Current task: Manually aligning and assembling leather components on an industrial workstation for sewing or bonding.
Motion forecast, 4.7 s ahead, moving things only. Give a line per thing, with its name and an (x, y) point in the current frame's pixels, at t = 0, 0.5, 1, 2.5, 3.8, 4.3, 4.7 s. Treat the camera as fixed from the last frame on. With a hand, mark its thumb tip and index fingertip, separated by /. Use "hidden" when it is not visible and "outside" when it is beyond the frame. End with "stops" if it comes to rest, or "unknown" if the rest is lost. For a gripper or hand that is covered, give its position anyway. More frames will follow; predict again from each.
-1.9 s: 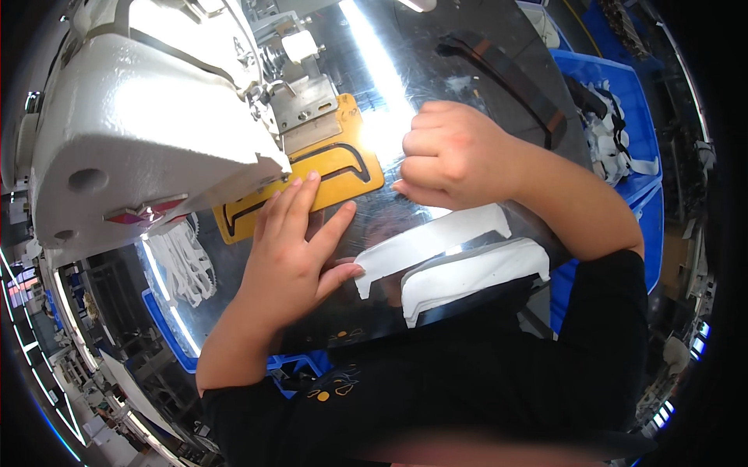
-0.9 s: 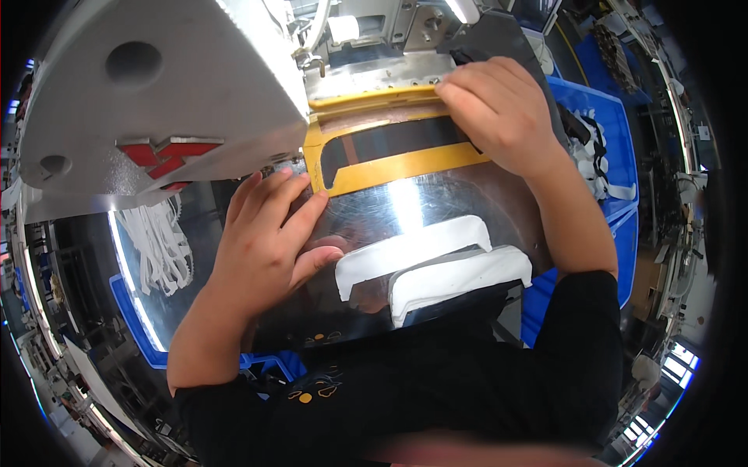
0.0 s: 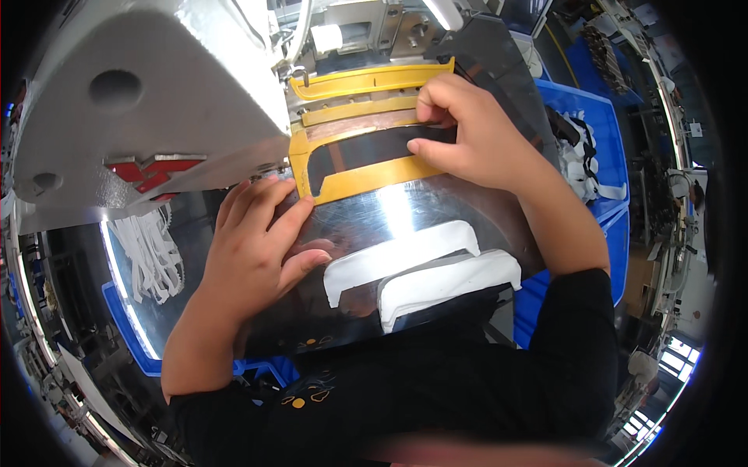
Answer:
black leather piece with brown stripes: (380, 146) (393, 200) (162, 251) hidden hidden hidden hidden
white notched reinforcement strip: hidden hidden hidden (369, 230) (389, 145) stops
left hand: (325, 258)/(300, 202) (325, 244)/(281, 174) (126, 316)/(132, 304) (259, 248)/(259, 235) (314, 228)/(304, 187) (312, 228)/(303, 185) (315, 233)/(306, 190)
right hand: (421, 149)/(434, 123) (487, 177)/(499, 160) (454, 121)/(461, 116) (433, 246)/(430, 222) (437, 140)/(460, 121) (445, 148)/(465, 124) (448, 147)/(455, 126)

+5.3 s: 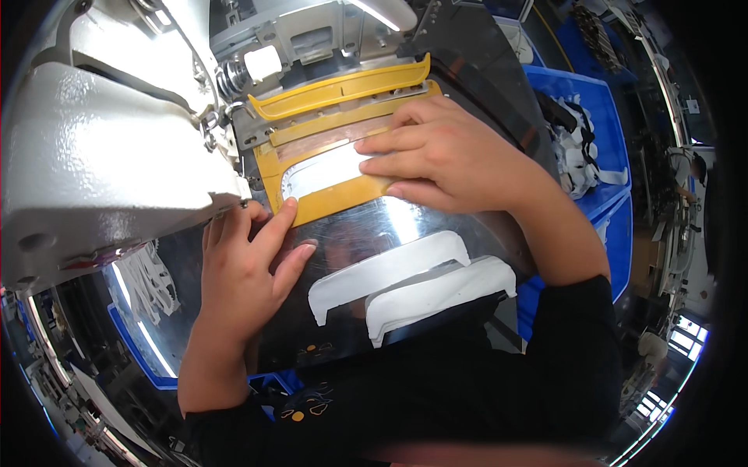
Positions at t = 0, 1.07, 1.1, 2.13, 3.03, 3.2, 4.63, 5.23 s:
black leather piece with brown stripes: (488, 102) (488, 102) (488, 102) (488, 102) hidden hidden (477, 94) (393, 162)
white notched reinforcement strip: (345, 165) (364, 157) (364, 157) hidden hidden hidden hidden hidden
white lining piece: (387, 266) (385, 255) (384, 253) (355, 153) (358, 153) (361, 153) (343, 156) (343, 156)
left hand: (304, 251)/(289, 207) (347, 276)/(324, 273) (350, 277)/(325, 273) (313, 248)/(297, 213) (294, 242)/(290, 208) (292, 244)/(289, 207) (289, 255)/(281, 223) (288, 239)/(277, 219)
right hand: (393, 190)/(378, 170) (376, 286)/(364, 260) (378, 284)/(366, 261) (328, 161)/(335, 146) (410, 146)/(430, 135) (421, 143)/(445, 139) (471, 79)/(480, 70) (397, 145)/(399, 141)

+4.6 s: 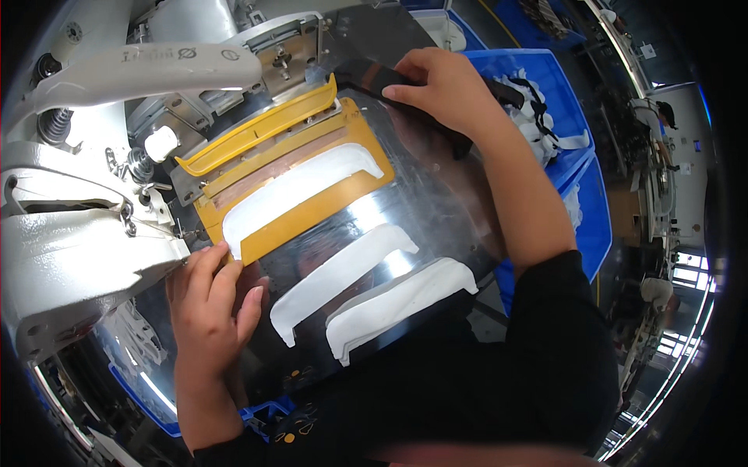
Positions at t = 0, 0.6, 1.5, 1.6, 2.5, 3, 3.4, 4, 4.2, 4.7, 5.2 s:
yellow hinged sewing template: (289, 175) (289, 175) (289, 175) (289, 175) (289, 175) (289, 175) (289, 175) (289, 175) (288, 175) (282, 192) (232, 220)
black leather piece with brown stripes: (403, 96) (316, 190) (291, 193) (292, 193) (296, 185) (294, 186) (295, 188) (293, 191) (296, 187) hidden hidden
left hand: (249, 292)/(234, 265) (244, 278)/(230, 262) (253, 279)/(240, 247) (252, 279)/(241, 247) (245, 272)/(239, 236) (234, 276)/(234, 241) (226, 279)/(228, 249) (240, 284)/(231, 261) (244, 291)/(240, 269) (265, 297)/(250, 270) (283, 300)/(252, 248)
right hand: (393, 82)/(403, 70) (315, 174)/(319, 168) (270, 190)/(274, 180) (270, 191)/(274, 181) (344, 158)/(379, 156) (360, 166)/(393, 155) (391, 173)/(379, 162) (384, 163)/(373, 154) (370, 85)/(359, 94) (372, 94)/(363, 121) (344, 214)/(335, 193)

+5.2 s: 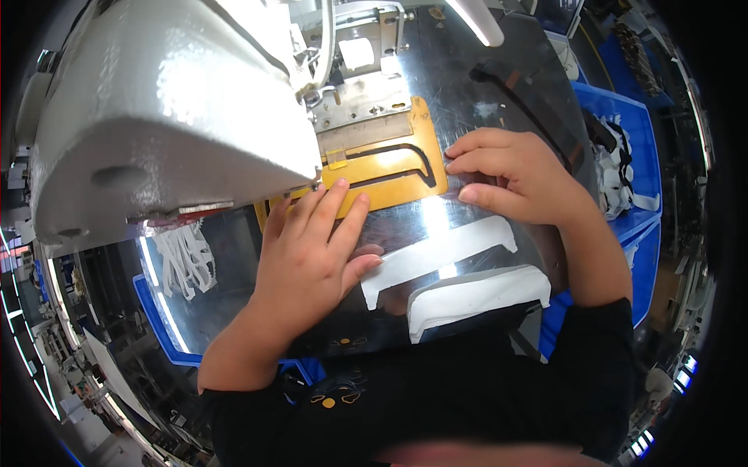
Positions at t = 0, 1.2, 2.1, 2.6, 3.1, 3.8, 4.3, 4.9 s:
yellow hinged sewing template: (348, 166) (361, 162) (396, 123) (395, 119) (393, 122) (372, 139) (339, 139) (314, 151)
left hand: (371, 260)/(359, 199) (387, 263)/(374, 195) (400, 268)/(389, 202) (365, 240)/(333, 181) (361, 234)/(325, 175) (349, 236)/(318, 176) (336, 244)/(317, 180) (334, 249)/(313, 180)
right hand: (465, 194)/(459, 173) (440, 221)/(422, 188) (447, 179)/(433, 140) (446, 173)/(430, 135) (443, 177)/(428, 143) (437, 184)/(422, 155) (435, 195)/(415, 159) (431, 204)/(411, 163)

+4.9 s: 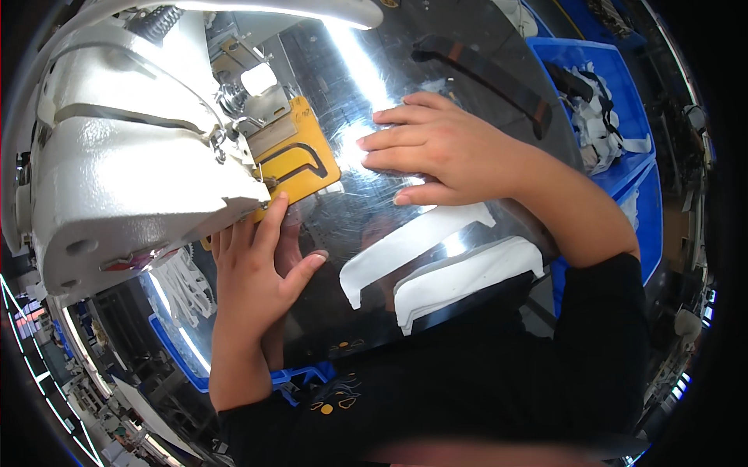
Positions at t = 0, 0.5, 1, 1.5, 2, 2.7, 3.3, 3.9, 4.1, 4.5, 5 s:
yellow hinged sewing template: (275, 169) (260, 177) (259, 171) (256, 171) (255, 185) (265, 208) (284, 201) (316, 187) (343, 166) (372, 140) (361, 143)
left hand: (316, 257)/(281, 196) (309, 259)/(272, 198) (304, 256)/(273, 193) (308, 264)/(274, 195) (309, 280)/(275, 204) (343, 289)/(319, 215) (365, 280)/(337, 209) (356, 280)/(333, 213) (350, 281)/(325, 218) (345, 275)/(313, 217) (342, 272)/(307, 216)
right hand: (399, 195)/(370, 159) (402, 193)/(371, 162) (402, 194)/(373, 160) (402, 195)/(373, 161) (399, 195)/(369, 162) (408, 196)/(375, 156) (415, 186)/(396, 151) (382, 170)/(389, 143) (409, 146)/(415, 135) (435, 69)/(437, 66) (414, 197)/(421, 184)

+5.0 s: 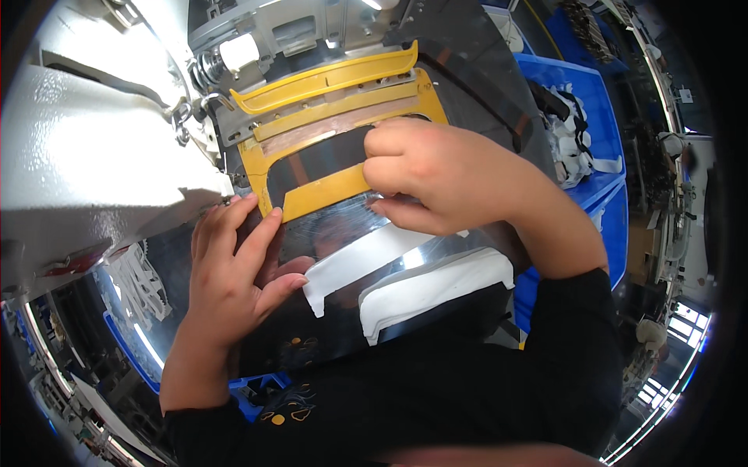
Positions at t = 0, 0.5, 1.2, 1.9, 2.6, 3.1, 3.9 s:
black leather piece with brown stripes: (339, 153) (339, 153) (343, 151) (350, 146) (355, 238) (248, 234) hidden
left hand: (305, 277)/(270, 215) (299, 268)/(265, 211) (301, 267)/(263, 211) (295, 265)/(266, 212) (297, 302)/(260, 211) (173, 279)/(180, 282) (135, 315)/(128, 311)
right hand: (387, 202)/(395, 188) (394, 151)/(407, 126) (376, 142)/(382, 113) (419, 140)/(404, 109) (464, 180)/(476, 175) (430, 161)/(420, 155) (411, 167)/(409, 170)

